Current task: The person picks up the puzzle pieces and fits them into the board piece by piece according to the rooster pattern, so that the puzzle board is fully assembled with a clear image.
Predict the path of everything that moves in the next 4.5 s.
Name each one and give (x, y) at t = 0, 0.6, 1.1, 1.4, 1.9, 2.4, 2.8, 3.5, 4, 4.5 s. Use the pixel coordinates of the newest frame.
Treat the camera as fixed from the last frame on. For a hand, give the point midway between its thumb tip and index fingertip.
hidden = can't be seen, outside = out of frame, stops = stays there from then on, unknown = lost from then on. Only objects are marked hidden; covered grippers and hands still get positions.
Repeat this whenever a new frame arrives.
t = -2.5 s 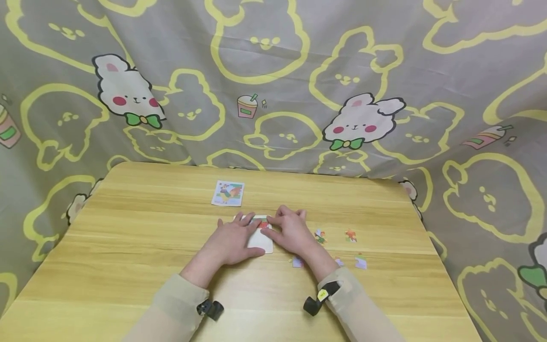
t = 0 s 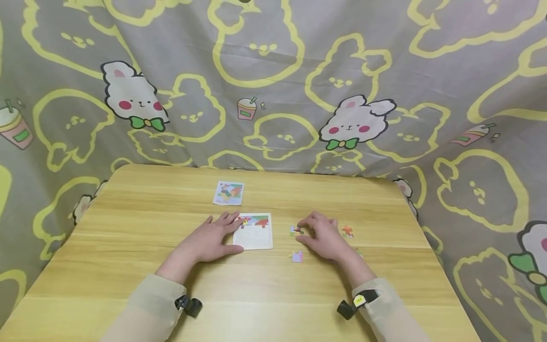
blue and olive green edge puzzle piece: (295, 231) (293, 232) (292, 232) (292, 232) (291, 230) (280, 230) (262, 233) (248, 230) (242, 231) (243, 230)
right hand: (297, 233) (296, 235) (296, 234) (294, 231) (293, 232) (282, 232) (263, 233) (248, 231) (243, 231) (243, 232)

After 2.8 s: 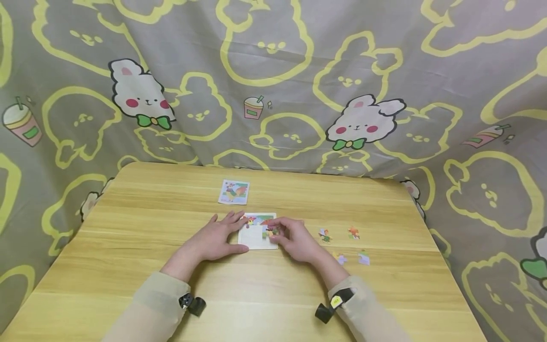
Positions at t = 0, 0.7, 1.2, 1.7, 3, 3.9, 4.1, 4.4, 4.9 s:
blue and olive green edge puzzle piece: (268, 233) (253, 230) stops
right hand: (269, 233) (254, 231) (248, 231) (248, 232) (250, 231) (253, 232) (256, 233) (267, 234) (293, 237)

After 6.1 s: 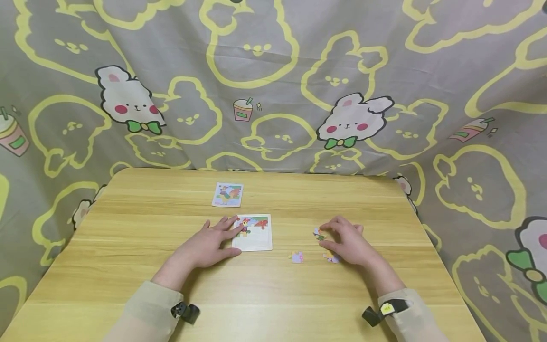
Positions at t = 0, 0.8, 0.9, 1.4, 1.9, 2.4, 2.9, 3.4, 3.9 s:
blue, green and orange puzzle piece: (319, 234) (322, 233) (322, 233) (319, 230) (315, 226) (310, 226) (298, 226) (284, 227) (267, 232)
right hand: (321, 238) (320, 236) (320, 236) (319, 232) (318, 228) (313, 228) (301, 228) (285, 230) (268, 232)

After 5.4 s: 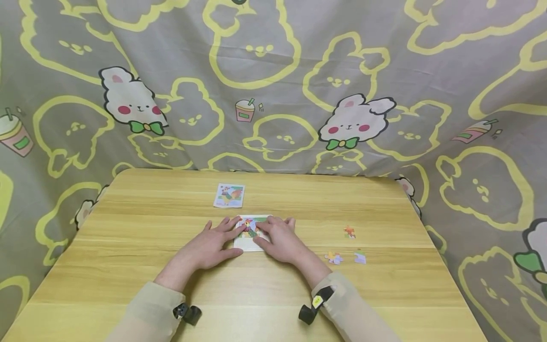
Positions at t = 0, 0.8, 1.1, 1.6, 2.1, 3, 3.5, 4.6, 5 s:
right hand: (254, 233) (254, 231) (253, 232) (254, 234) (254, 234) (293, 236) (329, 233) (352, 239) (351, 238)

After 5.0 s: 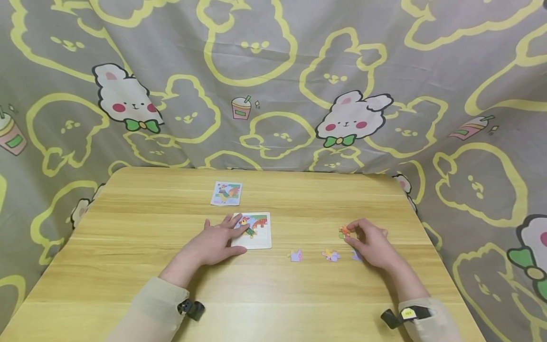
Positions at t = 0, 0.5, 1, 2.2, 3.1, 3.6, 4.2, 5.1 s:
orange and green puzzle piece: (344, 233) (343, 232) (339, 231) (333, 231) (309, 224) (285, 225) (267, 228) (260, 228)
right hand: (348, 235) (346, 236) (343, 236) (336, 234) (311, 226) (288, 227) (268, 229) (260, 229)

